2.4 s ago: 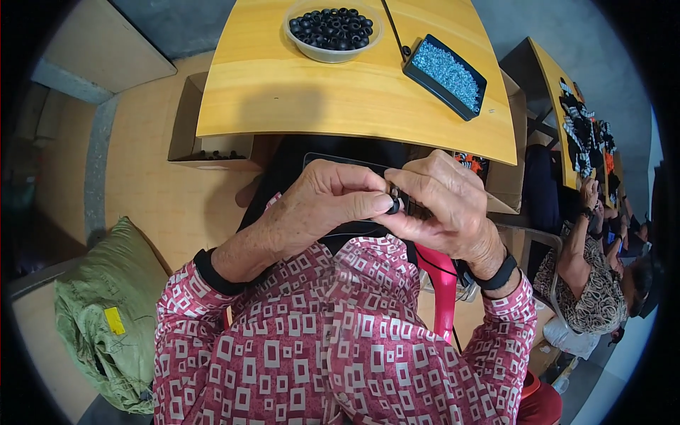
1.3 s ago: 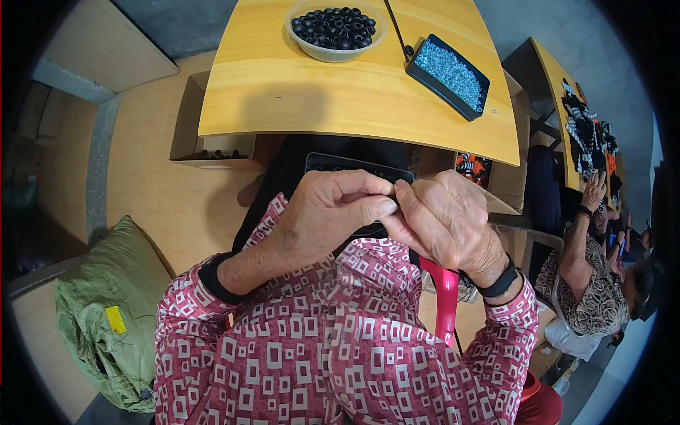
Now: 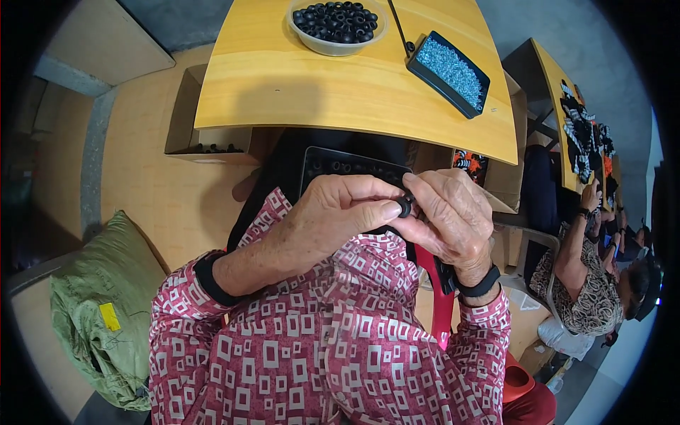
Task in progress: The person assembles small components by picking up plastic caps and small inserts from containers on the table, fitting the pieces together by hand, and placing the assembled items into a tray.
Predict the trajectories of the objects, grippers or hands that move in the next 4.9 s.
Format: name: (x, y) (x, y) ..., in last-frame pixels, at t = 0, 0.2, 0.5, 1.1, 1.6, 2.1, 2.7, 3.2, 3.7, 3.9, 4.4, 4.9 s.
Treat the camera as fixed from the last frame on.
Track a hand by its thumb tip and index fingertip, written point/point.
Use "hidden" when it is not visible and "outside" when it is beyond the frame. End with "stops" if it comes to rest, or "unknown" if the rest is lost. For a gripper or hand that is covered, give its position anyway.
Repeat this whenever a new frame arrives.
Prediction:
black plastic cap with stem: (404, 206) (398, 214) (398, 217) (401, 218) (400, 216) (400, 217) (408, 210) (396, 206) (394, 223) (388, 221) (377, 218) (377, 218)
left hand: (393, 209)/(402, 208) (388, 215)/(392, 209) (386, 220)/(387, 217) (392, 225)/(393, 222) (395, 222)/(401, 213) (391, 225)/(402, 208) (392, 210)/(403, 204) (386, 202)/(396, 201) (385, 224)/(391, 218) (381, 229)/(387, 219) (374, 220)/(383, 215) (371, 223)/(377, 215)
right hand: (396, 209)/(414, 177) (394, 218)/(409, 190) (401, 222)/(408, 201) (412, 231)/(408, 205) (409, 232)/(412, 208) (406, 234)/(413, 211) (397, 223)/(412, 190) (388, 225)/(402, 182) (392, 229)/(407, 214) (390, 229)/(404, 215) (378, 224)/(392, 218) (379, 223)/(394, 215)

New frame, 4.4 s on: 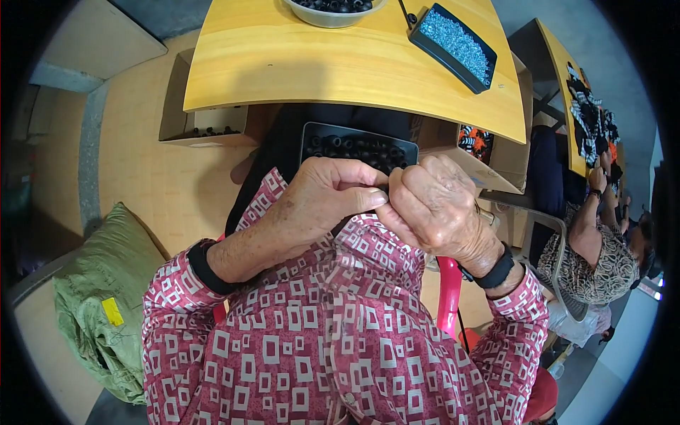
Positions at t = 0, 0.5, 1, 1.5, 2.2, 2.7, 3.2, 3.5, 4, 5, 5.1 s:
black plastic cap with stem: (386, 193) (385, 194) (376, 177) (393, 216) (381, 211) (374, 217) (377, 223) (382, 215) (392, 218) (387, 196) (388, 198)
left hand: (382, 196)/(391, 191) (379, 200)/(385, 191) (370, 180)/(378, 174) (384, 225)/(399, 204) (371, 213)/(373, 199) (370, 209)/(375, 219) (372, 213)/(378, 222) (372, 202)/(379, 213) (382, 228)/(402, 199) (374, 201)/(384, 184) (374, 200)/(382, 188)
right hand: (387, 201)/(401, 193) (388, 199)/(403, 190) (378, 188)/(392, 175) (393, 235)/(380, 204) (379, 235)/(379, 192) (374, 234)/(375, 200) (369, 231)/(372, 207) (375, 226)/(379, 196) (394, 242)/(393, 225) (399, 210)/(404, 195) (405, 207)/(410, 191)

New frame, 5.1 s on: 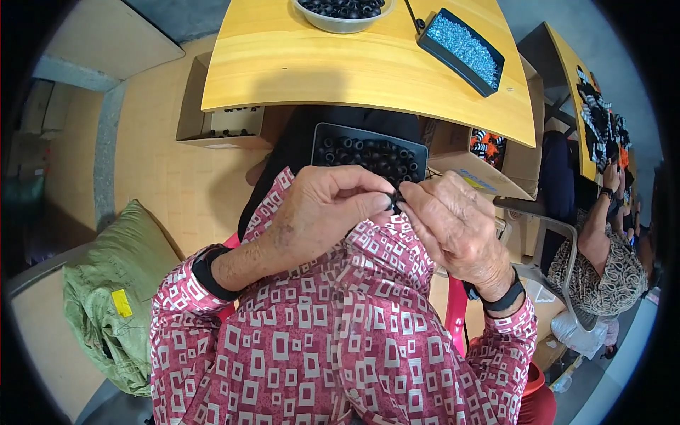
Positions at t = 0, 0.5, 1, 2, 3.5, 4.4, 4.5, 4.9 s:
black plastic cap with stem: (394, 200) (399, 192) (401, 191) (393, 189) (397, 203) (392, 217) (388, 219) (394, 215)
left hand: (380, 201)/(389, 191) (389, 195)/(400, 182) (390, 193)/(401, 181) (387, 195)/(395, 181) (393, 197)/(399, 195) (388, 215)/(389, 213) (386, 216)/(385, 214) (386, 210)/(391, 198)
right hand: (410, 208)/(415, 193) (413, 210)/(420, 193) (413, 209)/(421, 196) (397, 198)/(408, 187) (392, 214)/(408, 189) (395, 221)/(413, 214) (393, 223)/(412, 217) (394, 217)/(413, 213)

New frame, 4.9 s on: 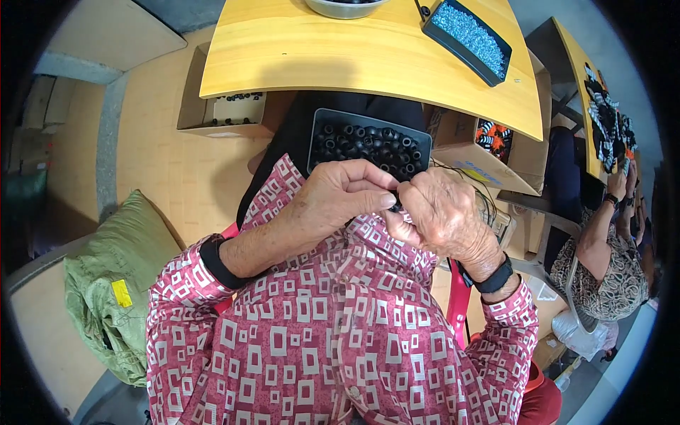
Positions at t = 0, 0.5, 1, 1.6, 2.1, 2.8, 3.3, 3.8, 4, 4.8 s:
black plastic cap with stem: (395, 204) (390, 204) (396, 185) (220, 97) (211, 89) hidden hidden hidden hidden hidden
round black plastic cap: hidden hidden hidden hidden hidden hidden outside (347, 122) (359, 126) (371, 124)
left hand: (388, 199)/(393, 187) (383, 195)/(391, 181) (378, 181)/(389, 170) (213, 97)/(224, 86) (198, 92)/(202, 88) (192, 94)/(200, 84) (227, 92)/(235, 74) (333, 132)/(342, 109) (344, 124)/(355, 109) (361, 115)/(372, 114)
right hand: (395, 207)/(415, 203) (386, 207)/(406, 206) (393, 189)/(408, 180) (406, 136)/(417, 122) (428, 76)/(432, 62) (371, 2)/outside (368, 11)/outside (356, 142)/(365, 117) (403, 122)/(414, 103) (475, 49)/(477, 45)

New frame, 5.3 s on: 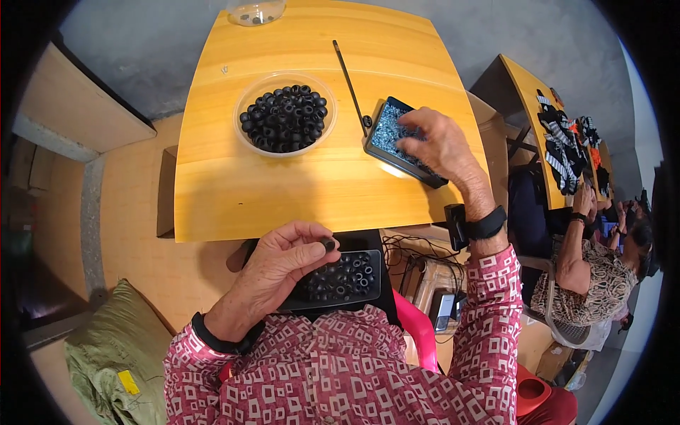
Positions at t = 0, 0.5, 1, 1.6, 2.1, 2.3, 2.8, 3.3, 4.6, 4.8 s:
round black plastic cap: (327, 244) (333, 241) (343, 224) (346, 224) (352, 233) (355, 237) (357, 236) (356, 234) (350, 235) (349, 236)
small silvery insert: hidden (408, 124) (377, 192) (365, 216) (366, 229) (375, 227) (377, 229) (384, 226) (354, 239) (344, 239)
left hand: (320, 244)/(327, 233) (326, 243)/(332, 231) (336, 229)/(343, 212) (337, 231)/(345, 213) (344, 240)/(351, 221) (348, 246)/(352, 226) (349, 249)/(353, 228) (345, 239)/(353, 223) stops
right hand: (407, 136)/(408, 125) (410, 130)/(411, 125) (392, 199)/(386, 184) (371, 226)/(371, 216) (372, 234)/(375, 220) (377, 234)/(377, 221) (379, 236)/(378, 225) (382, 234)/(385, 218) (366, 254)/(365, 235) (360, 255)/(358, 239)

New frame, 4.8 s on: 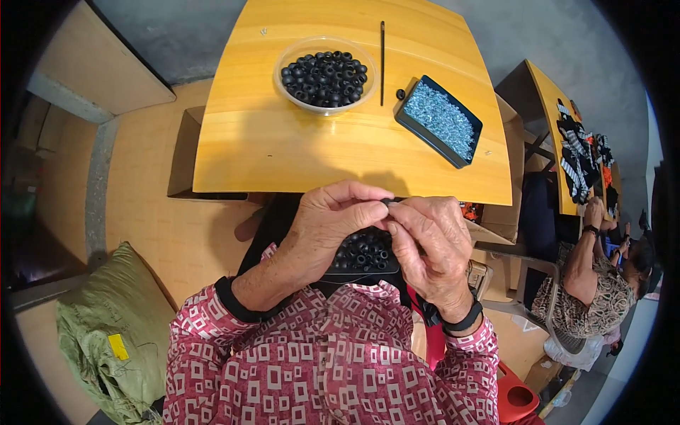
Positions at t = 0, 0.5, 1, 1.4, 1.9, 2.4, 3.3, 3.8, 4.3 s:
round black plastic cap: (387, 204) (352, 206) (340, 206) (324, 197) (311, 185) (302, 218) (313, 223) (316, 222) (303, 224)
small silvery insert: (382, 206) (356, 205) (343, 206) (328, 194) (315, 183) (305, 217) (316, 222) (319, 220) (306, 221)
left hand: (377, 209)/(386, 197) (347, 216)/(356, 201) (333, 215)/(340, 196) (316, 202)/(325, 186) (306, 193)/(312, 176) (299, 224)/(306, 208) (310, 227)/(318, 212) (313, 225)/(320, 211) (299, 225)/(306, 213)
right hand: (396, 225)/(399, 205) (422, 198)/(422, 179) (425, 129)/(426, 123) (406, 222)/(407, 214) (415, 232)/(420, 221) (418, 238)/(412, 222) (417, 238)/(412, 225) (419, 231)/(413, 216) (411, 238)/(406, 229)

